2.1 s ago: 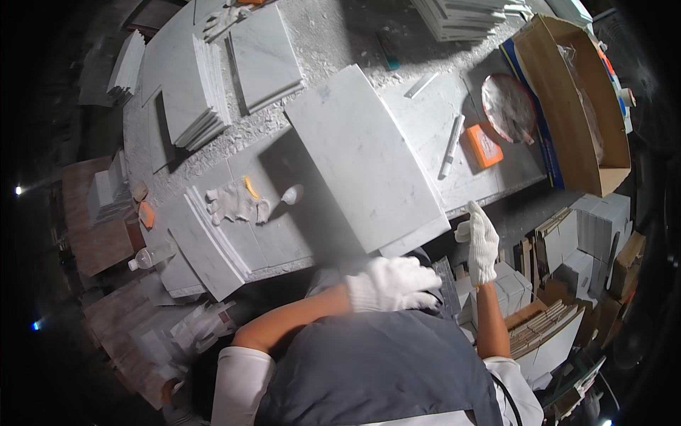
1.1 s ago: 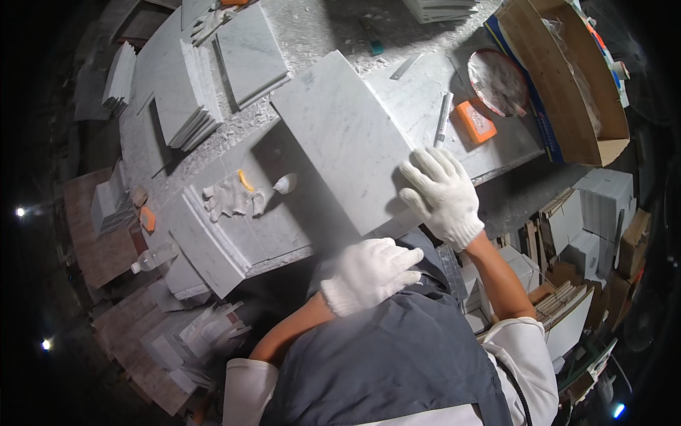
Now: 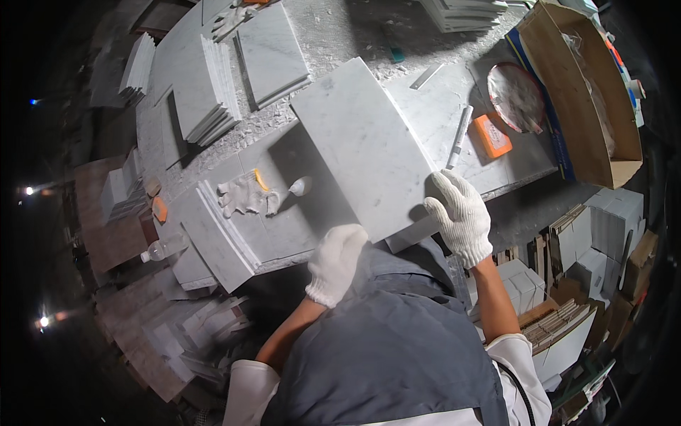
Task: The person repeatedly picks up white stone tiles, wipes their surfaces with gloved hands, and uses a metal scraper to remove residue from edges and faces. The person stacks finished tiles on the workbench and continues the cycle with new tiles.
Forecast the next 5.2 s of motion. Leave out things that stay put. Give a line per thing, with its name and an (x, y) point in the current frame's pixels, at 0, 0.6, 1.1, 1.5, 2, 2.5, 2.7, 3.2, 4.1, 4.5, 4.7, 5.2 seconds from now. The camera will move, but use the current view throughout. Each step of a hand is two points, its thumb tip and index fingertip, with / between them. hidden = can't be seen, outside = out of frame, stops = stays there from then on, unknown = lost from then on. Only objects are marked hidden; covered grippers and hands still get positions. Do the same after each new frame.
white marble tile: (365, 147) (356, 154) (355, 159) (347, 155) (242, 121) (194, 87) stops
left hand: (362, 234)/(360, 230) (354, 206)/(352, 210) (342, 210)/(350, 211) (326, 200)/(340, 209) (226, 197)/(251, 175) (214, 165)/(236, 154) (199, 137)/(222, 128) (205, 130)/(215, 129) (299, 244)/(310, 236) (330, 251)/(336, 238) (353, 259)/(357, 248) (378, 245)/(380, 228)
right hand: (428, 206)/(436, 179) (409, 220)/(422, 196) (414, 221)/(427, 198) (392, 202)/(386, 202) (270, 156)/(279, 149) (201, 94)/(205, 99) (199, 91)/(205, 95) (235, 72)/(252, 62) (356, 196)/(359, 169) (315, 110)/(321, 71) (323, 118)/(326, 83) (447, 195)/(453, 169)

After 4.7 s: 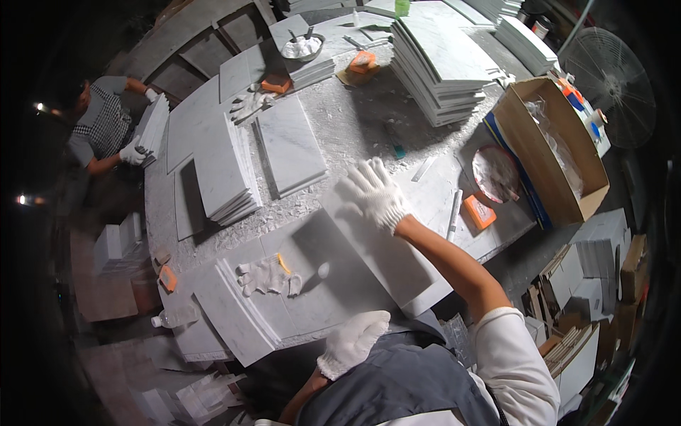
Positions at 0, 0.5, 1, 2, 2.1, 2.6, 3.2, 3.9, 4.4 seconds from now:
white marble tile: (395, 240) (395, 240) (395, 240) (382, 233) (382, 233) (383, 234) (384, 245) (381, 239) (355, 109)
left hand: (382, 325)/(383, 316) (405, 309)/(403, 297) (389, 307)/(388, 304) (381, 291)/(381, 299) (381, 291)/(381, 298) (381, 291)/(382, 299) (364, 276)/(368, 279) (353, 271)/(358, 266) (285, 202)/(302, 203)
right hand: (346, 211)/(347, 180) (449, 266)/(452, 244) (452, 267)/(455, 250) (446, 271)/(450, 257) (447, 269)/(451, 257) (450, 274)/(451, 261) (429, 292)/(431, 289) (411, 253)/(408, 247) (376, 96)/(377, 104)

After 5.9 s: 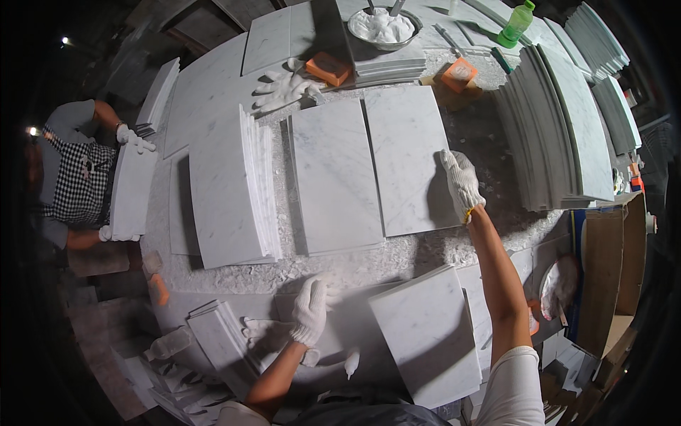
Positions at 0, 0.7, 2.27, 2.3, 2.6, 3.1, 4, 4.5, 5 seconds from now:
left hand: (319, 283)/(325, 275) (323, 283)/(326, 274) (326, 285)/(328, 277) (326, 285)/(328, 278) (324, 285)/(327, 276) (327, 286)/(329, 278) (332, 289)/(330, 279) stops

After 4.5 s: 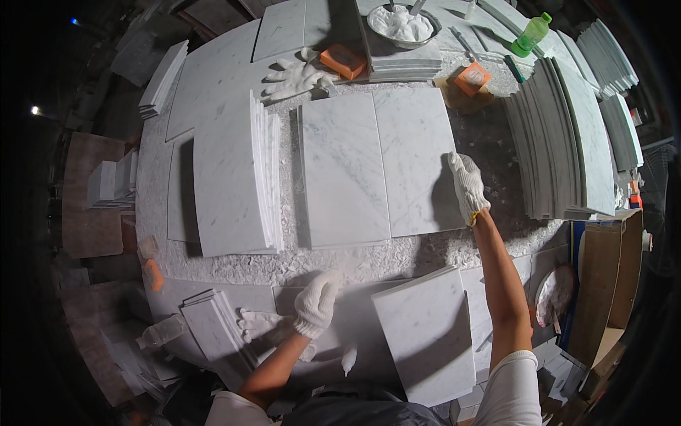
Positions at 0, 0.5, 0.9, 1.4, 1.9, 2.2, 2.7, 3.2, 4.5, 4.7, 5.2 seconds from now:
white marble tile: (418, 162) (420, 161) (420, 160) (419, 160) (420, 160) (432, 151) (359, 167) (350, 167) (222, 178) stops
left hand: (331, 284)/(331, 275) (335, 284)/(333, 274) (336, 284)/(333, 274) (336, 286)/(334, 275) (333, 285)/(333, 275) (337, 288)/(337, 278) (339, 287)/(339, 279) (337, 289)/(338, 281) (352, 291)/(356, 280) (351, 287)/(354, 276) (343, 276)/(345, 270)
right hand: (449, 155)/(447, 159) (452, 153)/(447, 158) (451, 153)/(447, 159) (452, 154)/(448, 158) (452, 154)/(448, 159) (468, 150)/(462, 152) (398, 158)/(400, 160) (392, 163)/(387, 165) (248, 157)/(264, 160) (263, 116)/(276, 116) (437, 357)/(458, 328)

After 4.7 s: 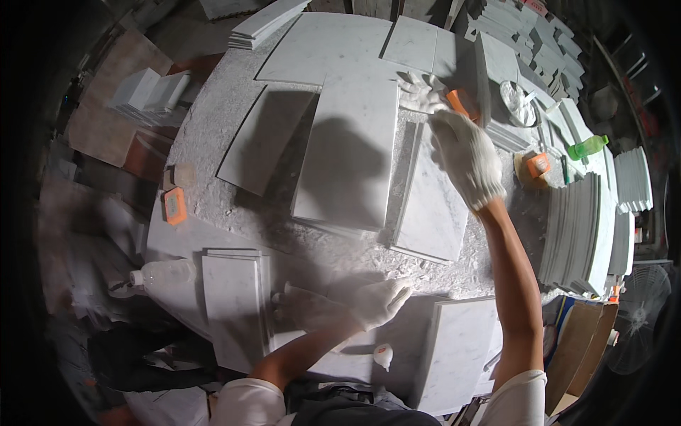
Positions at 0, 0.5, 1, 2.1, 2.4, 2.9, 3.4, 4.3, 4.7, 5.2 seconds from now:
white marble tile: (458, 354) (458, 354) (458, 354) (444, 340) (442, 347) (443, 351) (448, 360) (373, 167) (354, 145) (356, 151)
left hand: (403, 292)/(406, 284) (401, 281)/(401, 276) (392, 370)/(406, 356) (399, 396)/(397, 382) (396, 381)/(392, 376) (394, 366)/(399, 363) (407, 385)/(408, 375) (331, 316)/(357, 315) (327, 305)/(352, 306) (340, 340)/(360, 333)
right hand: (439, 125)/(435, 128) (450, 371)/(472, 350) (417, 347)/(433, 321) (454, 400)/(467, 390) (445, 410)/(452, 402) (441, 413)/(444, 400) (433, 391)/(432, 390) (404, 197)/(398, 212) (383, 171)/(390, 192) (450, 312)/(470, 286)

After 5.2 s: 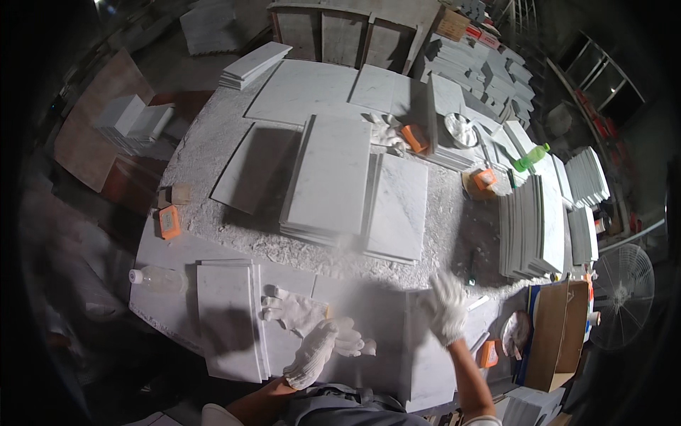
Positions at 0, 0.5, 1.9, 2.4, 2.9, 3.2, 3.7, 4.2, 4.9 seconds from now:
left hand: (330, 325)/(345, 325) (378, 376)/(384, 360) (388, 392)/(386, 384) (385, 395)/(382, 387) (376, 394)/(372, 385) (379, 395)/(375, 386) (372, 395)/(368, 385) (375, 393)/(371, 383) (378, 396)/(375, 387)
right hand: (421, 300)/(434, 275) (413, 391)/(427, 374) (452, 392)/(459, 383) (435, 392)/(447, 383) (426, 402)/(436, 392) (412, 392)/(423, 372) (412, 318)/(425, 295) (402, 366)/(409, 336) (396, 378)/(408, 355)

